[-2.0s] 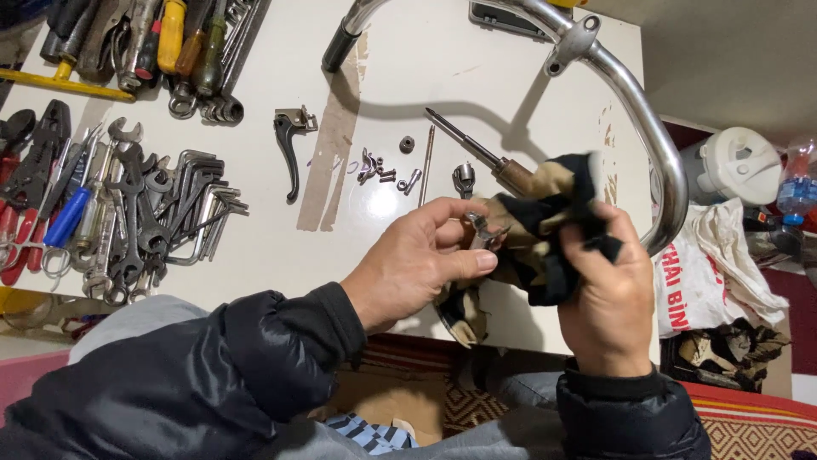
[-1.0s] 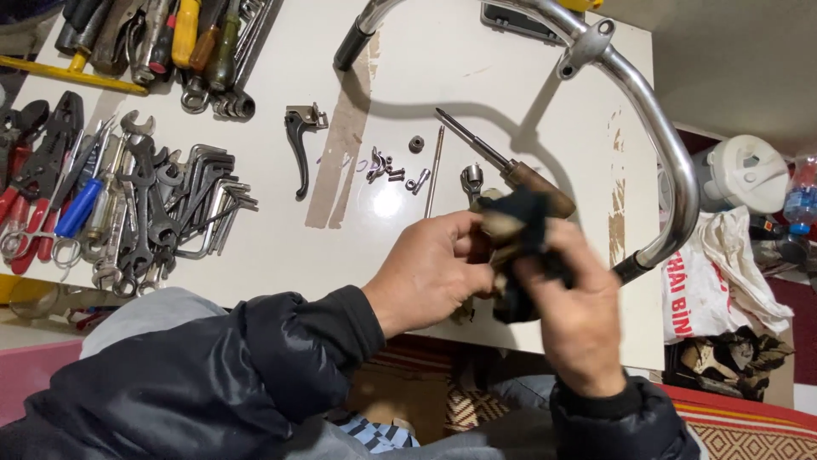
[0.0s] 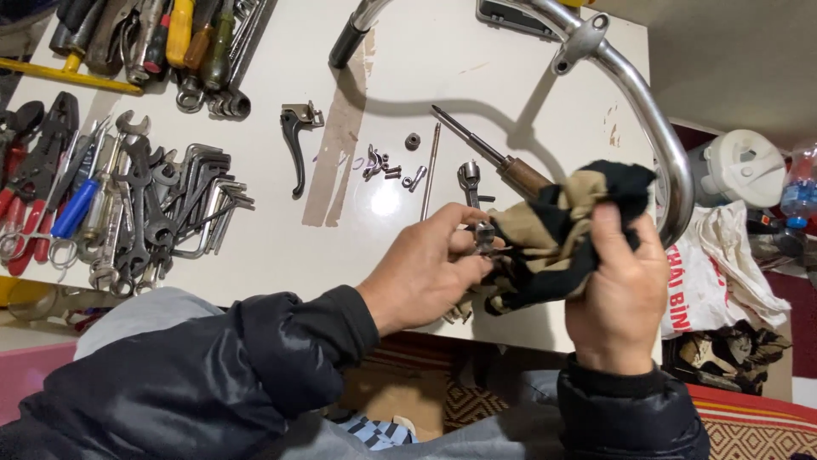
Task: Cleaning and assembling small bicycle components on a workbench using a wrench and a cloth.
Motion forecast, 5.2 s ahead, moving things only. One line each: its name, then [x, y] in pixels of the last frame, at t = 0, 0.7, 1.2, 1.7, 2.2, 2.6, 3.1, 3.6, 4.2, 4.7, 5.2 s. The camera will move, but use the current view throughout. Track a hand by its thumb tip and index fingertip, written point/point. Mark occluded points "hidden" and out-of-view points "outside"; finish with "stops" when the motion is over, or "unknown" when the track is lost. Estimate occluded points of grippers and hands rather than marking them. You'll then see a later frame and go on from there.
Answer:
black brake lever with metal clamp: [486, 244] [451, 208] [461, 228] [491, 275] [498, 279] [486, 270] [492, 279] [488, 281] [490, 219] [512, 235] [478, 240]
black and tan striped cloth: [559, 236] [568, 240] [587, 229] [508, 232] [492, 242] [541, 228] [512, 247] [510, 256] [522, 273] [497, 302] [488, 289]
left hand: [485, 263]/[489, 220] [439, 156]/[452, 146] [452, 166]/[461, 195] [488, 229]/[484, 252] [474, 242]/[486, 246] [483, 213]/[490, 239] [486, 228]/[490, 236] [476, 215]/[487, 233] [489, 223]/[483, 229] [505, 247]/[494, 248] [475, 226]/[483, 206]
right hand: [602, 204]/[598, 186] [645, 207]/[643, 166] [650, 216]/[659, 173] [504, 236]/[500, 215] [496, 250]/[489, 233] [555, 211]/[563, 196] [505, 249]/[505, 238] [507, 250]/[510, 244] [554, 257]/[556, 233] [493, 278]/[492, 272] [462, 281]/[498, 284]

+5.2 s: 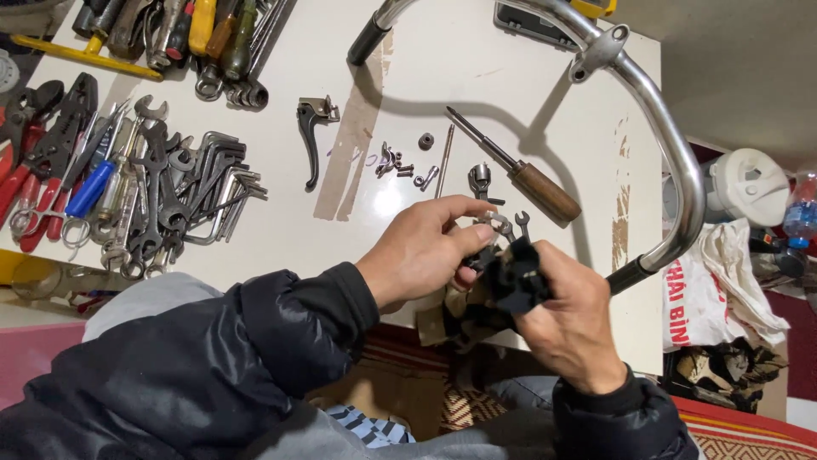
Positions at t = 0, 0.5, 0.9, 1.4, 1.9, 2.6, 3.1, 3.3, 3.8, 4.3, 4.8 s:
black brake lever with metal clamp: [492, 243] [482, 267] [494, 228] [502, 224] [509, 207] [512, 209] [511, 206] [505, 209] [508, 206] [488, 251] [505, 243]
black and tan striped cloth: [500, 291] [532, 280] [555, 260] [494, 274] [508, 282] [501, 284] [500, 281] [497, 281] [504, 282] [505, 289] [518, 297]
left hand: [491, 228]/[498, 210] [499, 241]/[487, 248] [477, 213]/[460, 216] [474, 213]/[465, 223] [485, 222]/[472, 229] [483, 233]/[472, 236] [485, 227]/[475, 230] [480, 225]/[469, 231] [484, 225]/[496, 229] [488, 203]/[491, 244] [512, 262]/[472, 227]
right hand: [475, 282]/[510, 287] [534, 247]/[543, 246] [594, 228]/[596, 218] [493, 265]/[489, 245] [497, 259]/[507, 243] [496, 259]/[500, 244] [498, 257]/[498, 241] [498, 269]/[498, 253] [509, 263]/[510, 245] [523, 282]/[501, 235] [524, 261]/[518, 239]

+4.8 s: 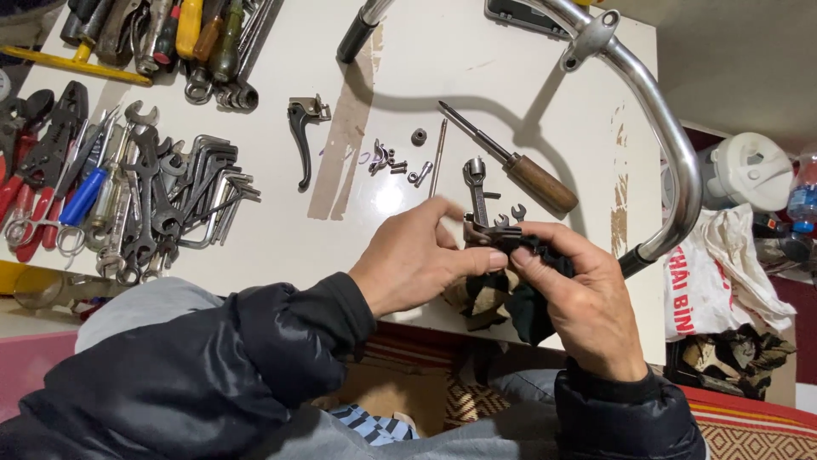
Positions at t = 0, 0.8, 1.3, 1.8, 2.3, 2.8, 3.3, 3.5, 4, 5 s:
black brake lever with metal clamp: [498, 238] [472, 241] [473, 239] [472, 246] [469, 249] [468, 246] [477, 231] [468, 219] [465, 186] [514, 250]
black and tan striped cloth: [513, 291] [505, 277] [507, 271] [497, 277] [494, 276] [493, 274] [504, 277] [491, 274] [476, 288] [576, 234]
left hand: [504, 256]/[465, 222] [483, 262]/[466, 266] [482, 254]/[465, 274] [490, 250]/[474, 269] [489, 250]/[481, 261] [474, 260]/[468, 262] [486, 246]/[482, 249] [482, 229]/[470, 230] [453, 172]/[449, 174] [512, 310]/[503, 307]
right hand: [518, 255]/[511, 233] [496, 248]/[493, 225] [517, 239]/[521, 225] [507, 251]/[515, 238] [484, 249]/[498, 229] [492, 254]/[484, 235] [541, 239]/[537, 226] [496, 261]/[517, 222] [499, 298]/[501, 244] [570, 237]/[581, 182]

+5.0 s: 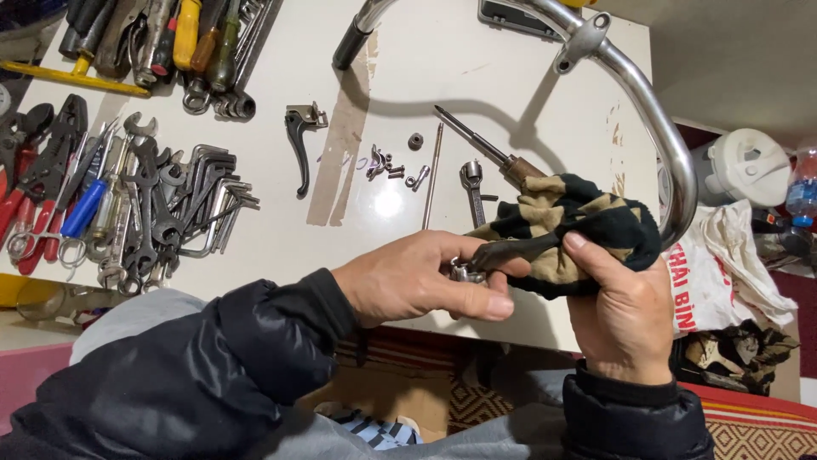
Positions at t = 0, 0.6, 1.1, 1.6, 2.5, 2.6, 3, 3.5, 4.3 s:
black brake lever with metal clamp: [511, 249] [534, 264] [483, 266] [532, 283] [523, 266] [519, 256] [535, 277] [544, 280] [502, 279]
black and tan striped cloth: [572, 233] [581, 237] [532, 232] [567, 228] [549, 234] [547, 235] [560, 237] [583, 231] [569, 256]
left hand: [509, 308]/[501, 306] [497, 338]/[539, 290] [508, 292]/[495, 287] [518, 332]/[481, 313] [513, 305]/[515, 306] [514, 294]/[517, 298] [522, 323]/[527, 308] [521, 345]/[521, 310] [475, 300]/[455, 299]
right hand: [566, 236]/[575, 181] [614, 227]/[620, 185] [530, 299]/[537, 220] [545, 230]/[572, 208] [555, 235]/[533, 203] [544, 243]/[509, 242] [556, 225]/[563, 203] [592, 207]/[608, 194] [540, 262]/[544, 236]

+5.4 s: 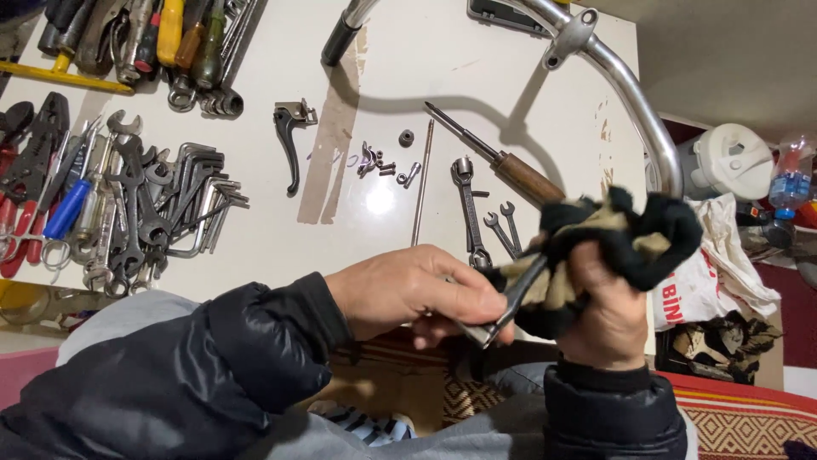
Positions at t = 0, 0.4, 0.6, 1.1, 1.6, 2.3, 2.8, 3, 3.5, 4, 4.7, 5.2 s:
black brake lever with metal clamp: [521, 287] [514, 247] [514, 289] [529, 284] [496, 212] [493, 199] [489, 208] [485, 239] [495, 211] [484, 229] [490, 214] [486, 224]
black and tan striped cloth: [597, 249] [548, 253] [538, 233] [568, 232] [555, 251] [521, 250] [502, 248] [532, 233] [506, 255] [506, 244] [482, 266] [529, 233]
left hand: [503, 304]/[511, 340] [498, 267]/[504, 307] [515, 278]/[494, 315] [525, 277]/[533, 299] [485, 210]/[485, 243] [479, 201]/[501, 191] [474, 205]/[500, 202] [483, 221]/[504, 216] [482, 210]/[503, 201] [482, 215]/[498, 216] [472, 218]/[489, 209] [480, 215]/[496, 211]
right hand: [582, 250]/[565, 211] [578, 262]/[528, 229] [556, 231]/[532, 229] [588, 208]/[566, 204] [637, 228]/[561, 179] [509, 269]/[521, 227] [493, 254]/[502, 243] [518, 212]/[564, 173] [505, 251]/[524, 230] [501, 232]/[507, 231] [489, 237]/[489, 232] [564, 201]/[549, 177]

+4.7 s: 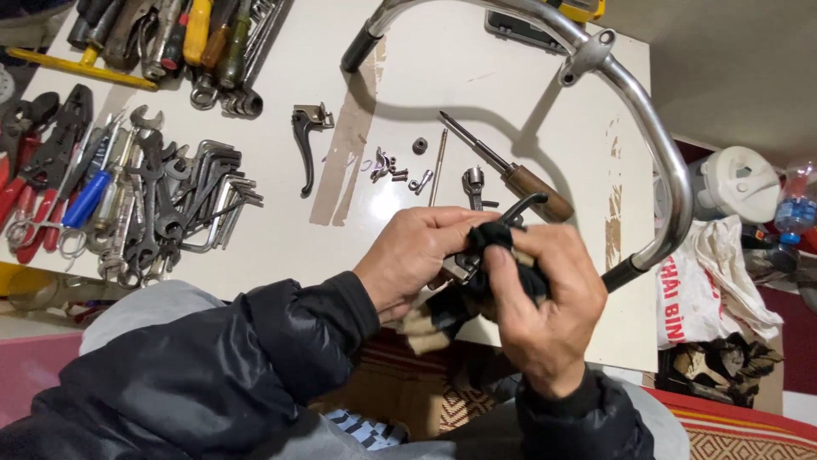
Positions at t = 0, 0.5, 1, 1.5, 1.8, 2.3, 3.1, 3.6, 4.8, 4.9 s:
black brake lever with metal clamp: [500, 224] [496, 233] [503, 240] [511, 248] [497, 243] [481, 246] [467, 269] [476, 246] [500, 244] [490, 234]
black and tan striped cloth: [492, 275] [539, 244] [520, 282] [546, 268] [546, 261] [513, 254] [484, 253] [507, 253] [534, 262] [531, 257]
left hand: [483, 227]/[499, 218] [491, 224]/[506, 220] [497, 277]/[496, 255] [503, 272]/[498, 259] [488, 281]/[478, 250] [459, 260]/[463, 237] [447, 241]/[461, 244] [470, 256]/[470, 236] [488, 260]/[473, 243] [484, 248]/[466, 229]
right hand: [500, 246]/[501, 241] [576, 214]/[561, 190] [551, 210]/[547, 214] [599, 207]/[588, 198] [599, 212]/[594, 206] [523, 230]/[530, 209] [484, 249]/[477, 235] [510, 235]/[510, 219] [572, 215]/[568, 217] [580, 217]/[575, 216]

